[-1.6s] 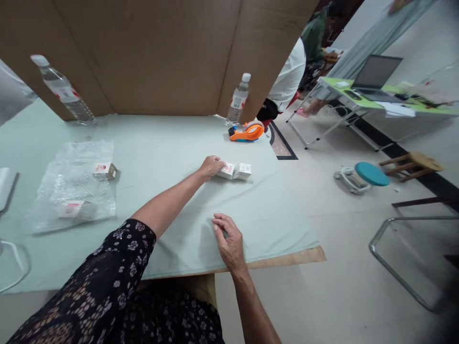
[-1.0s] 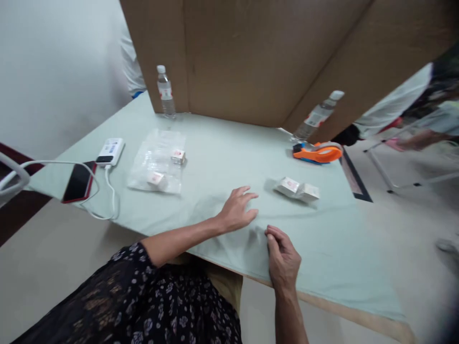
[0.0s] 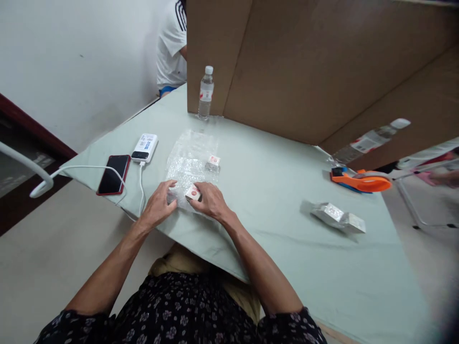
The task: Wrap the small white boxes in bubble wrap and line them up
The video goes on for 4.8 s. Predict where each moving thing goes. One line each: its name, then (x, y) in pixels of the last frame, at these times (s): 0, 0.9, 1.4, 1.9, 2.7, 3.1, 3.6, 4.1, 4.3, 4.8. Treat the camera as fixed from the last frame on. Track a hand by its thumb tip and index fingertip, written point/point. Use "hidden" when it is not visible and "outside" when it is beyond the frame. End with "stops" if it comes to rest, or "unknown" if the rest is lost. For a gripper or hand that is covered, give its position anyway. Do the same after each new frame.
small white box with red logo: (194, 194) (279, 235) (313, 264) (310, 263) (258, 226) (256, 225) (262, 227) (262, 227) (258, 229) (252, 233)
bubble wrap sheet: (192, 185) (251, 226) (257, 230) (257, 230) (255, 223) (257, 224) (260, 220) (260, 213) (260, 215) (256, 219)
left hand: (173, 199)/(177, 184) (219, 239)/(226, 242) (227, 245)/(238, 235) (248, 237)/(252, 220) (229, 244)/(234, 247) (238, 243)/(241, 245) (248, 236)/(245, 237) (253, 218)/(254, 217) (251, 221)/(251, 220) (244, 223)/(246, 222)
right hand: (192, 199)/(191, 189) (276, 243)/(276, 223) (310, 266)/(321, 245) (305, 265)/(318, 248) (254, 233)/(257, 215) (254, 233)/(257, 215) (277, 250)/(278, 226) (275, 224)/(277, 230) (272, 230)/(275, 237) (272, 234)/(274, 241)

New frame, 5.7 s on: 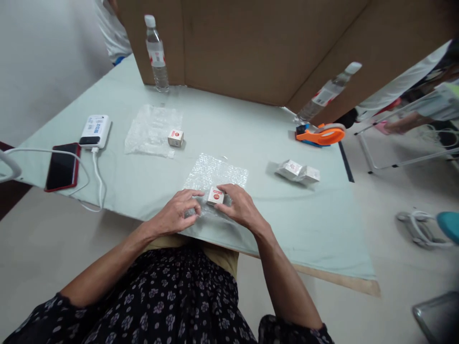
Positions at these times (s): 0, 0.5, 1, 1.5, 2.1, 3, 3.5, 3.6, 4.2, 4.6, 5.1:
bubble wrap sheet: (216, 184) (216, 184) (219, 182) (218, 181) (217, 181) (226, 181) (227, 188) (227, 190) (224, 186) (224, 185) (220, 183)
left hand: (193, 214)/(198, 216) (204, 200)/(202, 200) (209, 190)/(206, 192) (199, 187)/(197, 184) (194, 187)/(187, 189) (207, 198)/(215, 201) (212, 198)/(215, 200) stops
right hand: (216, 205)/(215, 188) (219, 204)/(220, 194) (223, 194)/(224, 198) (213, 200)/(209, 197) (208, 201)/(207, 195) (217, 205)/(211, 202) (235, 205)/(231, 199) (241, 206)/(245, 199) (230, 202)/(235, 204) (228, 202)/(237, 212) (224, 196)/(221, 202)

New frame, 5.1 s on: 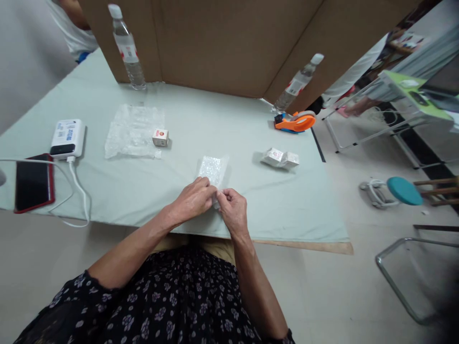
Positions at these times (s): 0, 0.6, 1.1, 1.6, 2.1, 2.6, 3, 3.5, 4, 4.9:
small white box with red logo: hidden hidden (211, 195) (212, 192) (212, 192) (210, 196) (207, 197) (205, 200) (206, 195) (209, 183)
bubble wrap sheet: (212, 178) (210, 179) (211, 181) (212, 183) (213, 182) (213, 193) (207, 196) (205, 199) (208, 195) (209, 181)
left hand: (209, 196)/(211, 198) (206, 199)/(212, 182) (210, 194)/(210, 185) (211, 195)/(216, 188) (211, 193)/(217, 185) (210, 193)/(212, 189) (205, 194)/(210, 183) (199, 210)/(207, 188) (205, 193)/(209, 187) (209, 185)/(210, 170)
right hand: (218, 190)/(216, 196) (212, 202)/(209, 196) (217, 197)/(214, 192) (212, 165)/(216, 167) (219, 164)/(223, 170) (218, 170)/(215, 174) (213, 199)/(206, 196) (212, 201)/(204, 196) (205, 208)/(207, 186) (216, 169)/(212, 172)

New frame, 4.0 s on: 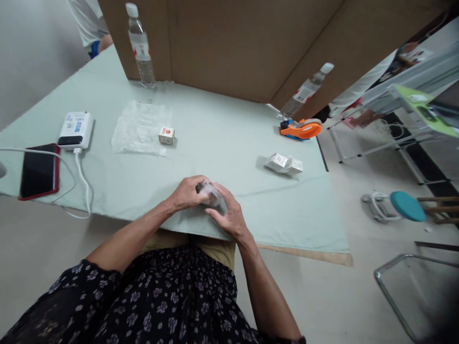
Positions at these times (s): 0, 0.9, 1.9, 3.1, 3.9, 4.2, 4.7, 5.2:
small white box with red logo: (209, 195) (212, 184) (209, 184) (261, 156) stops
bubble wrap sheet: (211, 195) (213, 182) (209, 183) (260, 157) stops
small white box with red logo: (167, 136) (167, 136) (167, 136) (167, 136) (167, 136) (167, 136) (207, 144) (212, 186)
bubble wrap sheet: (143, 129) (143, 129) (143, 129) (143, 129) (143, 129) (142, 127) (178, 150) (203, 185)
left hand: (208, 193)/(212, 188) (212, 186)/(214, 171) (212, 179)/(211, 173) (264, 152)/(258, 152) (200, 162)/(204, 154) (142, 154)/(148, 142) (182, 173)/(187, 176) (201, 213)/(206, 213)
right hand: (207, 208)/(210, 186) (220, 170)/(216, 173) (215, 177)/(210, 179) (252, 207)/(247, 201) (241, 189)/(237, 184) (182, 145)/(183, 129) (203, 151)/(207, 140) (209, 191)/(209, 178)

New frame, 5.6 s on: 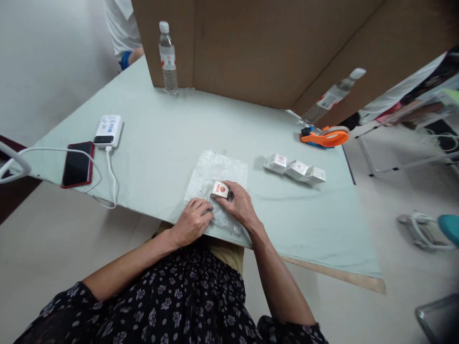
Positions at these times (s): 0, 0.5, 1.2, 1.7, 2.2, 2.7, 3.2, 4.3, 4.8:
small white box with red logo: (222, 190) (220, 189) (220, 189) (218, 190) (221, 190) (223, 192) (221, 196) (213, 195) (213, 194)
bubble wrap sheet: (217, 190) (216, 189) (219, 184) (218, 182) (222, 179) stops
left hand: (209, 218)/(213, 218) (212, 200)/(214, 202) (213, 207)/(215, 194) (207, 204)/(211, 205) (214, 192)/(216, 192) (219, 188)/(218, 190) (217, 192)/(216, 193) (197, 186)/(192, 175) (199, 187)/(194, 189)
right hand: (218, 197)/(219, 183) (236, 194)/(232, 178) (241, 177)/(237, 178) (220, 197)/(217, 185) (231, 197)/(228, 183) (227, 190)/(229, 194) (234, 191)/(233, 192) (219, 200)/(215, 195) (219, 199)/(214, 194)

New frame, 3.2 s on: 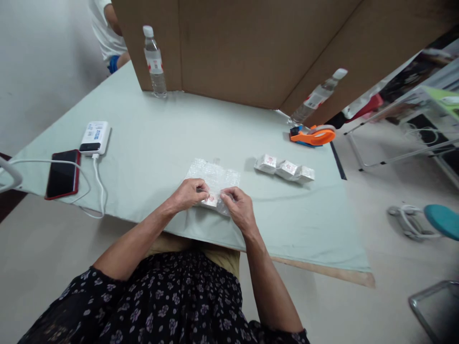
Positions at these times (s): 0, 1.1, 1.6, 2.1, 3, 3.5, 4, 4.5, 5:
left hand: (207, 195)/(207, 197) (187, 190)/(183, 179) (190, 191)/(185, 194) (202, 198)/(208, 200) (208, 199)/(210, 200) (211, 198)/(212, 199) (210, 195)/(213, 189) (208, 200)/(216, 182) (209, 200)/(220, 191)
right hand: (223, 194)/(223, 195) (209, 204)/(205, 198) (209, 203)/(204, 198) (212, 206)/(207, 201) (225, 200)/(237, 187) (213, 197)/(215, 180) (217, 203)/(206, 180) (222, 183)/(229, 176) (214, 174)/(221, 176)

